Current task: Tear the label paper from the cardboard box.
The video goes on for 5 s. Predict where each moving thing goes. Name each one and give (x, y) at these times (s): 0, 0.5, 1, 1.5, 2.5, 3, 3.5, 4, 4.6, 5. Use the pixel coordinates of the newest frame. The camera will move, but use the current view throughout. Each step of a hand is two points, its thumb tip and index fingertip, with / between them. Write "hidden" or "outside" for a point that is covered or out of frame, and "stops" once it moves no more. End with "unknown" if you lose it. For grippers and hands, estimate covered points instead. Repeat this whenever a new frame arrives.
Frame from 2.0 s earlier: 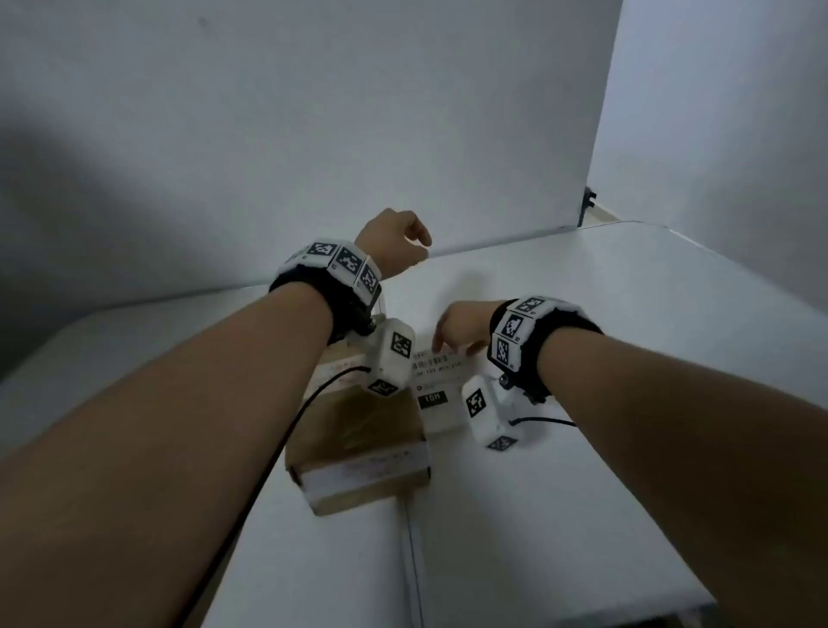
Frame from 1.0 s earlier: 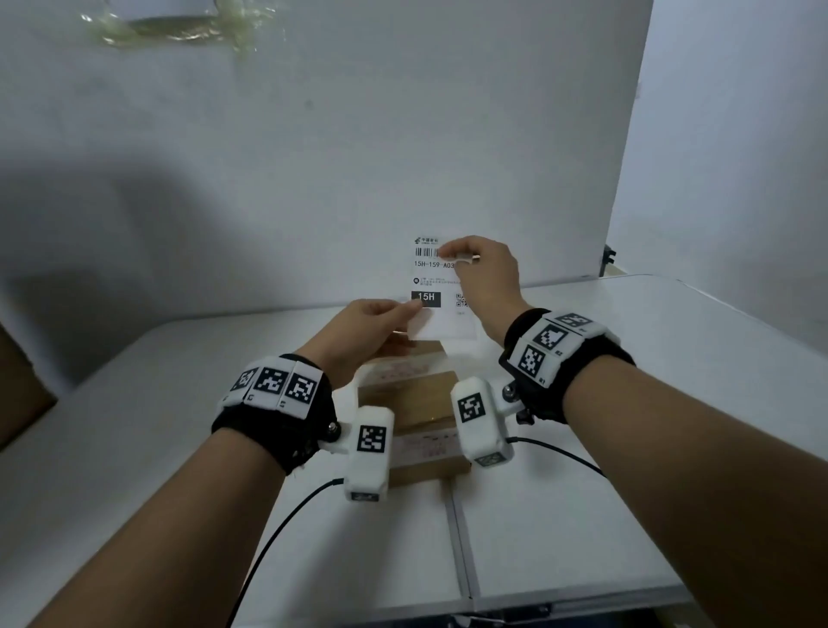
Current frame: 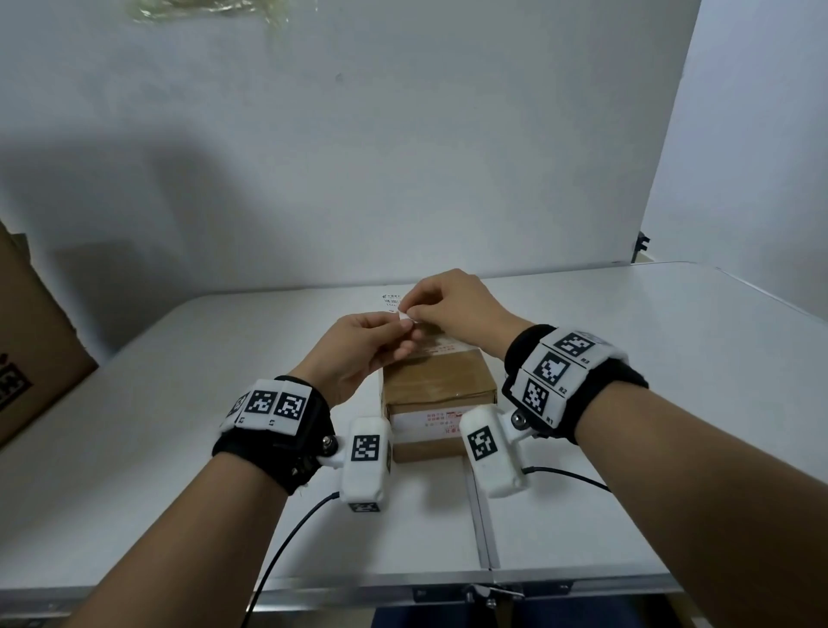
white printed shipping label: (409, 312) (410, 316) (427, 329) (414, 316) (425, 310) (426, 310) (435, 266) (417, 277) (421, 287) (421, 285)
translucent label backing sheet: hidden hidden hidden hidden hidden hidden (419, 300) (394, 302) (389, 315) (352, 309)
left hand: (407, 324)/(417, 330) (403, 323)/(413, 324) (406, 313)/(414, 320) (412, 319)/(418, 326) (431, 311)/(434, 318) (428, 311)/(429, 309) (409, 315)/(392, 314) (383, 319)/(367, 317) (371, 332)/(360, 331) (334, 326)/(321, 325)
right hand: (414, 311)/(400, 309) (413, 316)/(402, 311) (408, 308)/(406, 308) (415, 310)/(412, 312) (436, 285)/(431, 288) (417, 303)/(418, 314) (440, 282)/(448, 281) (436, 263)/(435, 282) (442, 284)/(449, 283) (459, 280)/(468, 278)

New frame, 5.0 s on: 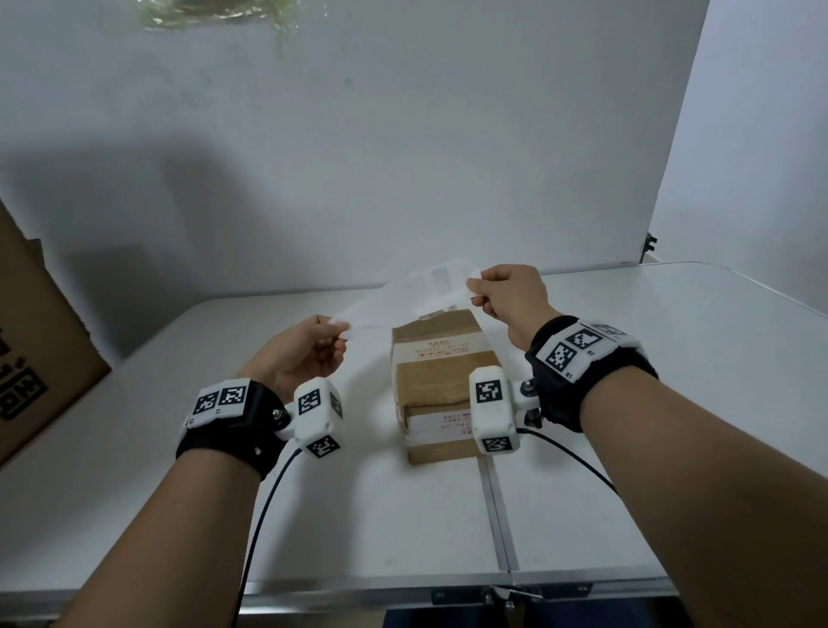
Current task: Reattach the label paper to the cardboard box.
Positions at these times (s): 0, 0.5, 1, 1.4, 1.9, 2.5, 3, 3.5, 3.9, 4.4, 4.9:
white printed shipping label: (433, 287) (452, 277) (425, 267) (432, 293) (449, 270) (444, 318) (449, 334) (445, 336) stops
translucent label backing sheet: (366, 312) (314, 357) hidden hidden hidden (318, 360) stops
left hand: (347, 329)/(334, 328) (287, 369)/(291, 371) (419, 274)/(418, 211) (432, 274)/(434, 271) (438, 265)/(444, 260) (447, 346)/(459, 330) (444, 360)/(465, 349) (440, 359)/(456, 347) (438, 361)/(455, 349) (460, 380)/(462, 354) (469, 402)/(467, 351)
right hand: (471, 282)/(480, 280) (490, 269)/(495, 266) (443, 243)/(445, 246) (432, 247)/(444, 274) (463, 269)/(446, 276) (459, 314)/(443, 302) (461, 323)/(449, 310) (452, 326)/(441, 308) (453, 329)/(443, 312) (452, 330)/(445, 318) (458, 340)/(444, 343)

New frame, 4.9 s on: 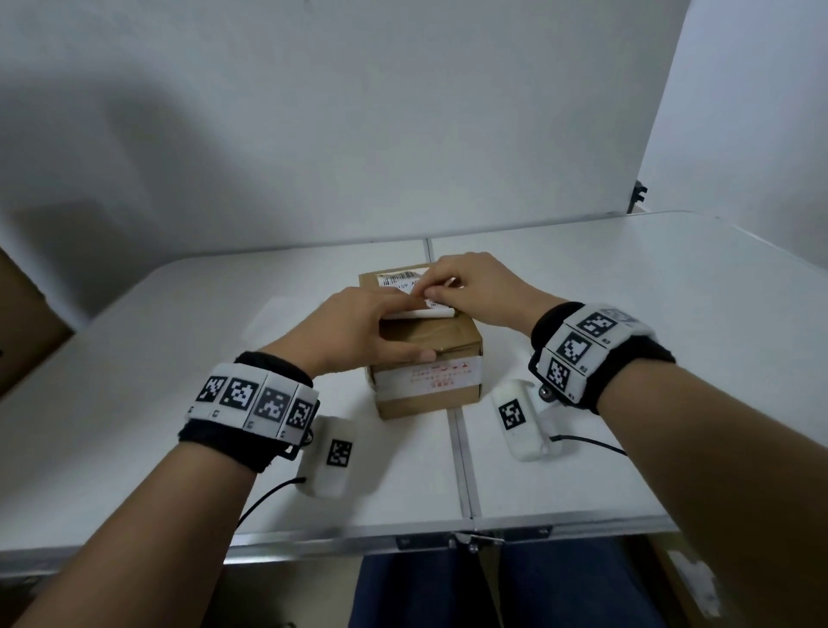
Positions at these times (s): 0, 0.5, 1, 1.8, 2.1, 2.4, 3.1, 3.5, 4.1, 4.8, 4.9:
white printed shipping label: (414, 293) (416, 293) (416, 294) (415, 300) (414, 311) (409, 306) (411, 283) (408, 279) (410, 273) (404, 274) (400, 272)
left hand: (435, 355)/(436, 304) (433, 352)/(434, 306) (426, 356)/(428, 310) (418, 361)/(424, 314) (416, 361)/(427, 311) (418, 360)/(425, 313) (424, 339)/(428, 293) (403, 336)/(395, 282) (410, 319)/(392, 276) (406, 323)/(392, 265) (401, 327)/(388, 255)
right hand: (427, 293)/(413, 296) (419, 264)/(403, 276) (427, 272)/(420, 262) (400, 242)/(386, 298) (390, 265)/(375, 299) (390, 273)/(378, 295) (430, 269)/(411, 280) (428, 283)/(407, 279) (440, 307)/(418, 292) (375, 310)/(398, 274) (373, 309)/(397, 272)

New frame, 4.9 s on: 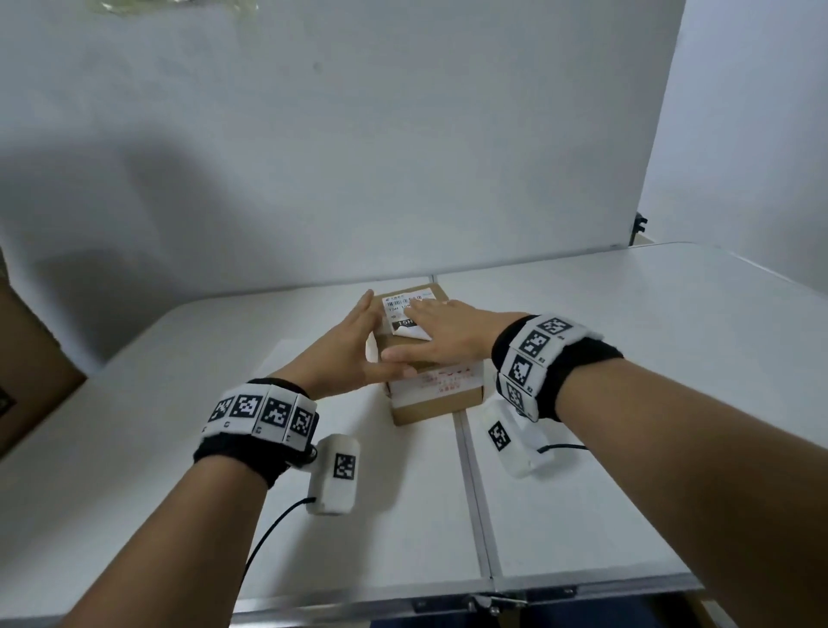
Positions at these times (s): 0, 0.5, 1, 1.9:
right hand: (383, 353)/(405, 313) (387, 371)/(389, 324) (405, 364)/(393, 350) (435, 355)/(425, 357)

